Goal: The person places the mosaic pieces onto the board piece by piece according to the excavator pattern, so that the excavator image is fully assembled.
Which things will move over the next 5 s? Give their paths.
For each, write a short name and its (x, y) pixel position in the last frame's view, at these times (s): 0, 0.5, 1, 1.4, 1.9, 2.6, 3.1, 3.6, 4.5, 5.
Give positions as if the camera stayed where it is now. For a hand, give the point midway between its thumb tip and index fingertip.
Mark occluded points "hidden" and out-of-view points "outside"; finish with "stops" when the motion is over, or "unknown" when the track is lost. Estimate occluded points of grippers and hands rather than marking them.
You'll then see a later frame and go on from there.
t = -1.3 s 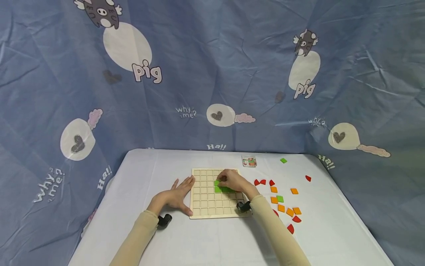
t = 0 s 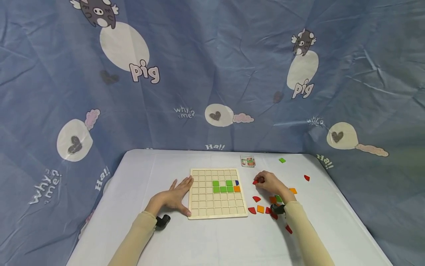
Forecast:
red quarter-circle tile: (256, 182) (244, 180) (223, 183) stops
red quarter-circle tile: (263, 183) (263, 183) (263, 183) (263, 183) (263, 183) (263, 183) (264, 182) (264, 181) (238, 187) (216, 197)
right hand: (251, 183) (240, 181) (219, 184) (217, 184) (218, 184) (223, 179) (255, 180) (259, 183) (233, 188) (212, 197)

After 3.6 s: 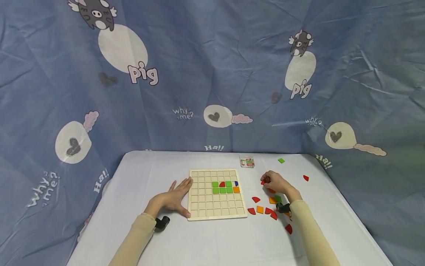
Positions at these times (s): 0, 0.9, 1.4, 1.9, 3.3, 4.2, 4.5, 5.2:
red quarter-circle tile: (264, 182) (237, 188) (216, 198) stops
right hand: (258, 183) (233, 189) (211, 198) (211, 198) (278, 163) (277, 162) (276, 164) (276, 170)

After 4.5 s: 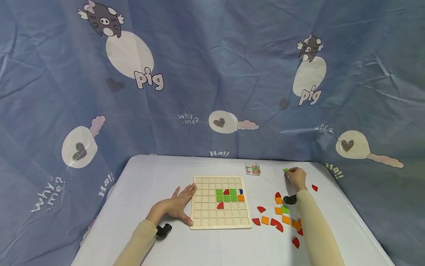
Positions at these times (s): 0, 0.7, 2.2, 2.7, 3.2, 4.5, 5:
green square tile: (286, 170) (286, 175) hidden hidden (291, 197) stops
orange square tile: (279, 200) (279, 200) (279, 200) (278, 198) (244, 200) (228, 204) (228, 204)
right hand: (283, 172) (283, 177) (276, 199) (272, 199) (238, 201) (226, 204) (261, 208)

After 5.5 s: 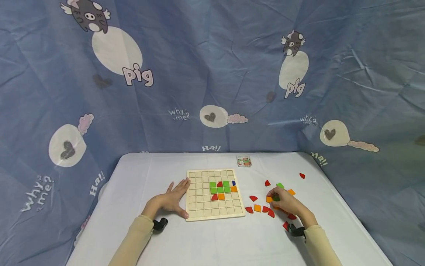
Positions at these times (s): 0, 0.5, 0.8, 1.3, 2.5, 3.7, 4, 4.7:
orange square tile: (269, 199) (264, 196) (249, 193) (229, 195) stops
red quarter-circle tile: (267, 183) (267, 183) (267, 183) (267, 183) (267, 183) (266, 183) (265, 183) (251, 188)
right hand: (264, 200) (259, 197) (245, 194) (224, 197) (238, 187) (261, 185) (260, 184) (245, 190)

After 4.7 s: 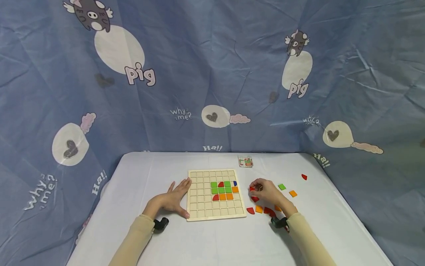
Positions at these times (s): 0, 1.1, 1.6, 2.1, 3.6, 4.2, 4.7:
red quarter-circle tile: (252, 188) (236, 196) stops
red quarter-circle tile: (255, 199) (255, 199) (255, 199) (255, 199) (257, 192) (257, 188) (242, 190)
right hand: (246, 190) (230, 196) (239, 187) (249, 192) (255, 189) (252, 191) (237, 192)

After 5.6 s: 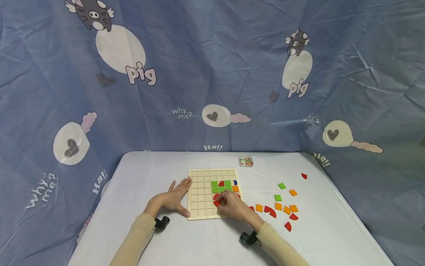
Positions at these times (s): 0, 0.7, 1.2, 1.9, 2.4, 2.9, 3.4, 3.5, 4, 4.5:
orange square tile: (293, 192) (293, 192) (293, 192) (293, 192) (293, 193) (280, 189) (234, 200) (228, 203) (223, 203) (224, 202)
right hand: (214, 205) (212, 202) (257, 191) (291, 194) (290, 195) (275, 190) (231, 201) (226, 203) (220, 203) (221, 203)

